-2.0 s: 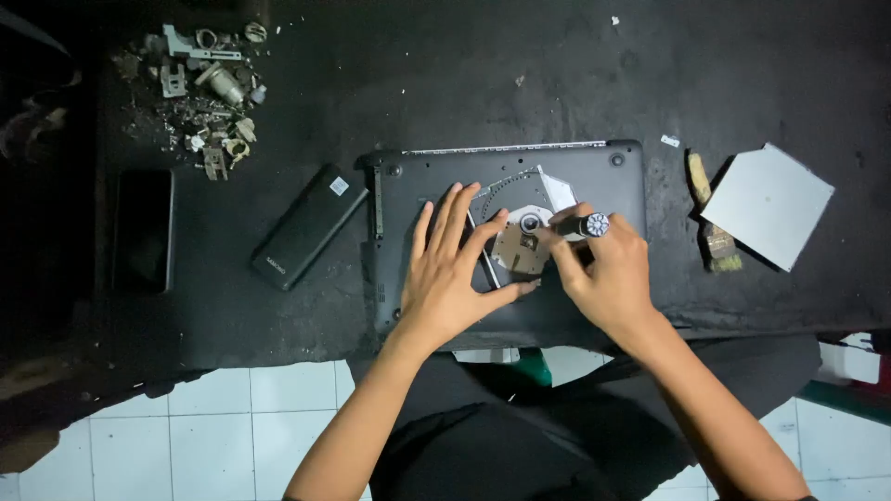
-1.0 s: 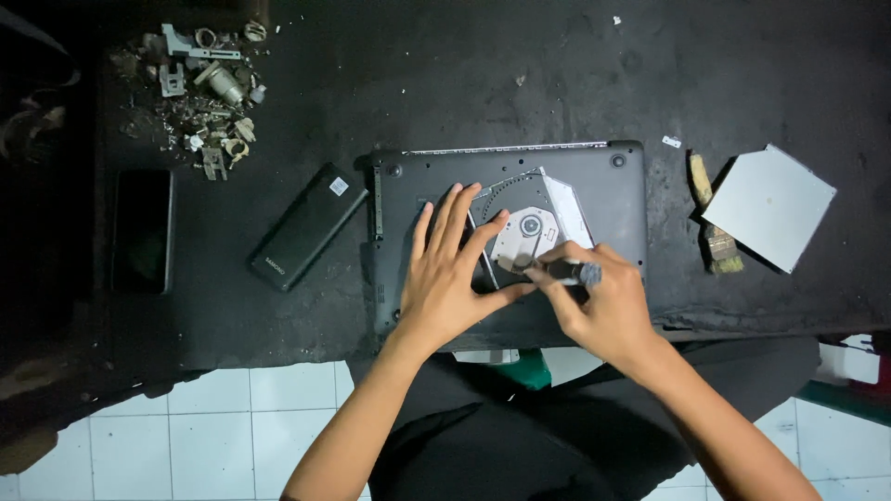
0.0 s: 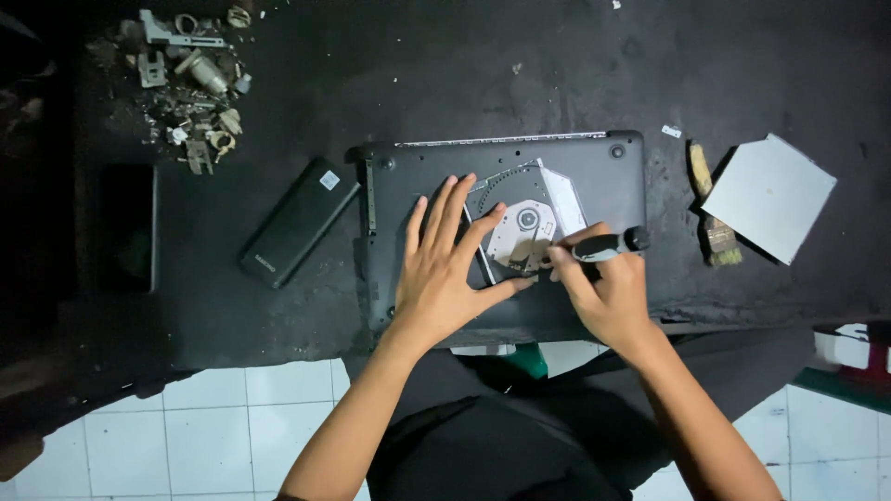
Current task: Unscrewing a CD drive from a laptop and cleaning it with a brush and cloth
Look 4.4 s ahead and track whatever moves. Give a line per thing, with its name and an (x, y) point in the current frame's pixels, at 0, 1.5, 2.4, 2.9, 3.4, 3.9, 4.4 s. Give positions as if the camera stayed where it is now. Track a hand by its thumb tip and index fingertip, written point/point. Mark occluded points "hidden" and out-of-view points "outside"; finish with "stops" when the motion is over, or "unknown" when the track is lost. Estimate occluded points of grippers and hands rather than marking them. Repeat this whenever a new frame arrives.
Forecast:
black and grey screwdriver: (596, 249) (609, 202) (589, 212) (601, 204) (597, 206) (594, 208) (587, 212)
right hand: (557, 249)/(562, 250) (577, 200)/(578, 203) (552, 214)/(558, 213) (564, 204)/(569, 204) (560, 206)/(568, 203) (555, 206)/(562, 205) (549, 212)/(555, 211)

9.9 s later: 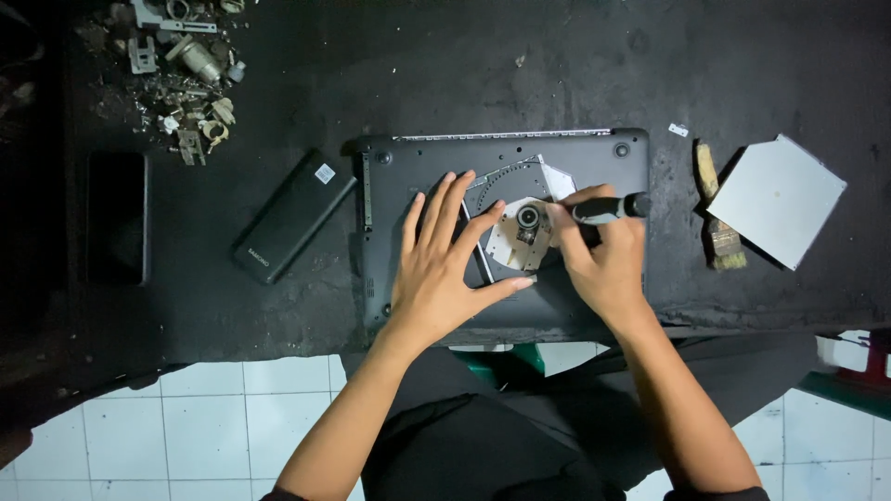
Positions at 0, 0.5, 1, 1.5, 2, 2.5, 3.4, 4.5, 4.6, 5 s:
right hand: (557, 205)/(561, 203) (560, 206)/(561, 206) (572, 195)/(570, 194) (569, 197)/(571, 196) (565, 197)/(569, 196) (570, 198)/(570, 195) (561, 201)/(564, 200) (549, 209)/(555, 207) (558, 204)/(559, 202) (574, 199)/(570, 199)

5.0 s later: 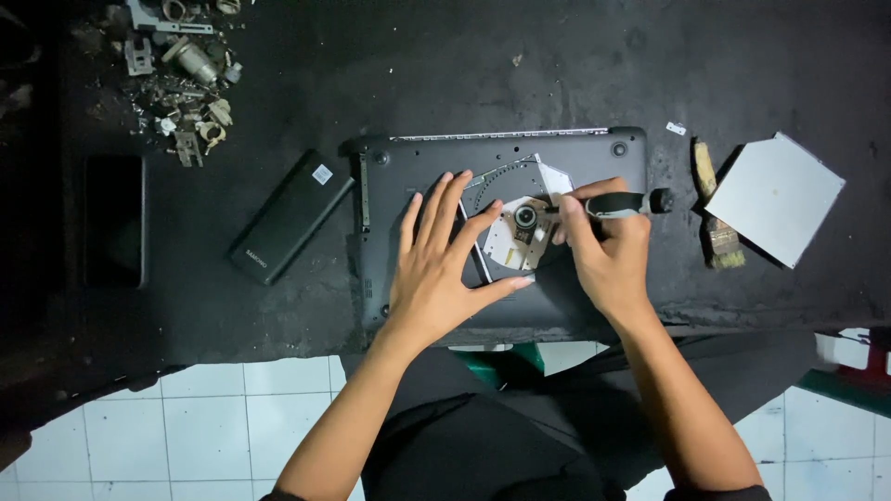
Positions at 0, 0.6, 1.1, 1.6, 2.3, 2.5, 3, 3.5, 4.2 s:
black and grey screwdriver: (610, 206) (601, 209) stops
right hand: (571, 199)/(566, 200) (559, 204)/(558, 202) (555, 204)/(554, 202) (552, 207)/(554, 204) (555, 207)/(554, 201) (554, 209)/(557, 206) (559, 203)/(559, 201) (554, 205)/(555, 203) (561, 203)/(562, 202)

